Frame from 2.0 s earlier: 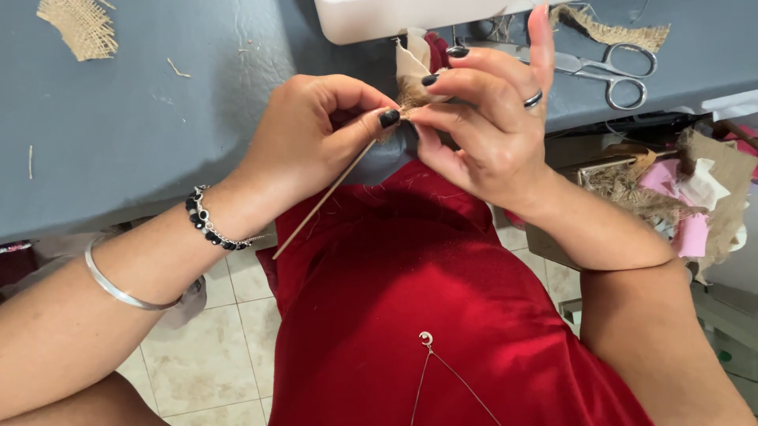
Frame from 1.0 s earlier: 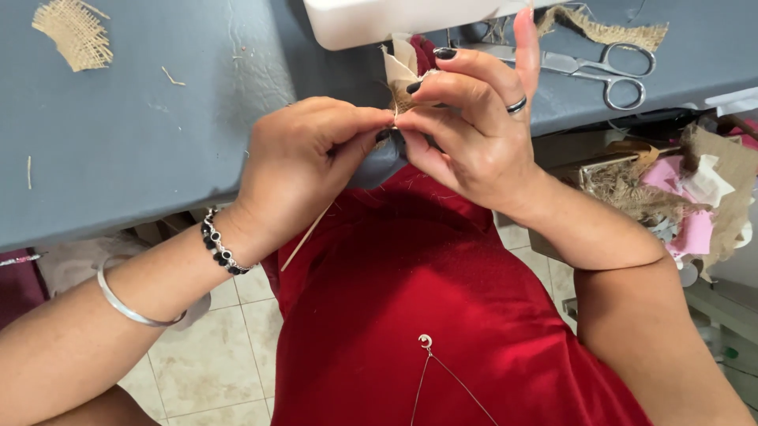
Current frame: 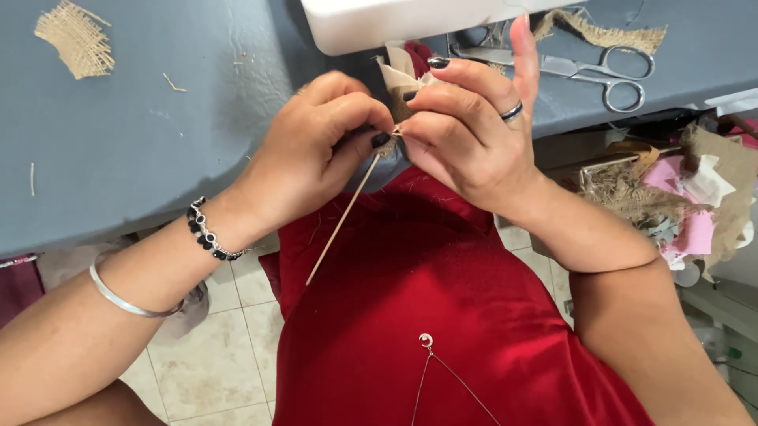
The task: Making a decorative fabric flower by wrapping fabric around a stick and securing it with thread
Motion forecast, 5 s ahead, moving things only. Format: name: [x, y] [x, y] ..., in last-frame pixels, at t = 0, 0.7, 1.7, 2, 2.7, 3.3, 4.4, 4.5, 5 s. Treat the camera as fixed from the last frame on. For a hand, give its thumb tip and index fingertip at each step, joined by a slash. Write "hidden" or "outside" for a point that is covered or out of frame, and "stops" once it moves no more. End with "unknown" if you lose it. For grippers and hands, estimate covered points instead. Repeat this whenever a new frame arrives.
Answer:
cream and burgundy fabric flower on a stick: [404, 95] [409, 98] [413, 98] [415, 100] [418, 102] [413, 99] [415, 96] [414, 101] [414, 117]
left hand: [373, 131]/[389, 127] [388, 139]/[389, 134] [378, 122]/[376, 127] [376, 130]/[374, 133] [338, 111]/[359, 126] [360, 120]/[369, 119] [352, 142]/[384, 129] [362, 150]/[385, 133] [365, 169]/[386, 161]
right hand: [402, 112]/[410, 119] [403, 141]/[410, 134] [405, 144]/[428, 127] [423, 129]/[421, 122] [447, 139]/[452, 141] [417, 158]/[439, 136] [429, 135]/[431, 134] [418, 159]/[428, 139] [360, 223]/[345, 220]

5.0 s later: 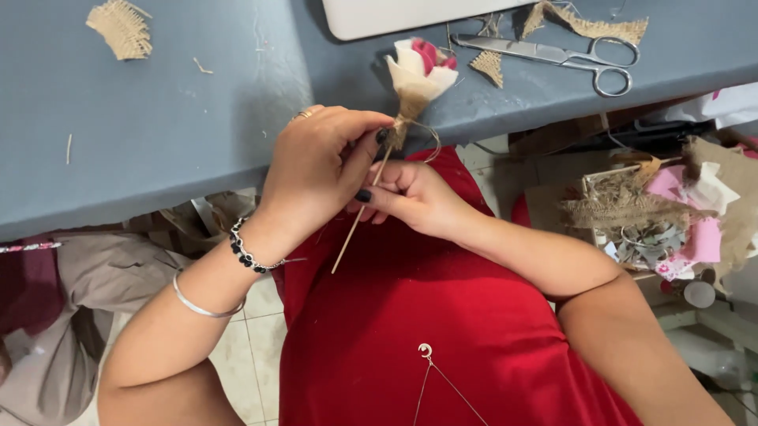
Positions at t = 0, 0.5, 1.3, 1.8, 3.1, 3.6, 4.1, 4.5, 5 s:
cream and burgundy fabric flower on a stick: [416, 90] [459, 135] [415, 126] [408, 132] [418, 188] [427, 211] [428, 205] [428, 194] [425, 201]
left hand: [369, 135]/[389, 128] [395, 242]/[408, 228] [414, 192]/[402, 176] [408, 192]/[400, 197] [404, 209]/[403, 204] [417, 218]/[417, 203] [419, 215]/[417, 195] [417, 208]/[415, 187] [415, 209]/[419, 193]
right hand: [363, 193]/[350, 193] [417, 224]/[404, 210] [393, 218]/[395, 210] [403, 209]/[407, 206] [427, 216]/[432, 210] [446, 231]/[456, 225] [437, 220]/[443, 223] [439, 209]/[427, 217] [451, 211]/[441, 216]

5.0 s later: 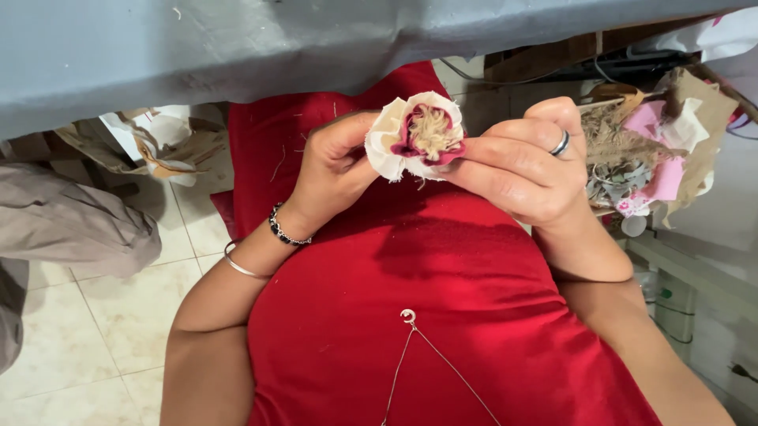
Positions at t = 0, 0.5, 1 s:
cream and burgundy fabric flower on a stick: [417, 138] [393, 144] [400, 147]
left hand: [399, 147]/[406, 126] [386, 165]/[394, 142] [394, 162]/[399, 151]
right hand: [455, 154]/[441, 160] [460, 150]/[465, 151] [434, 179]/[451, 156]

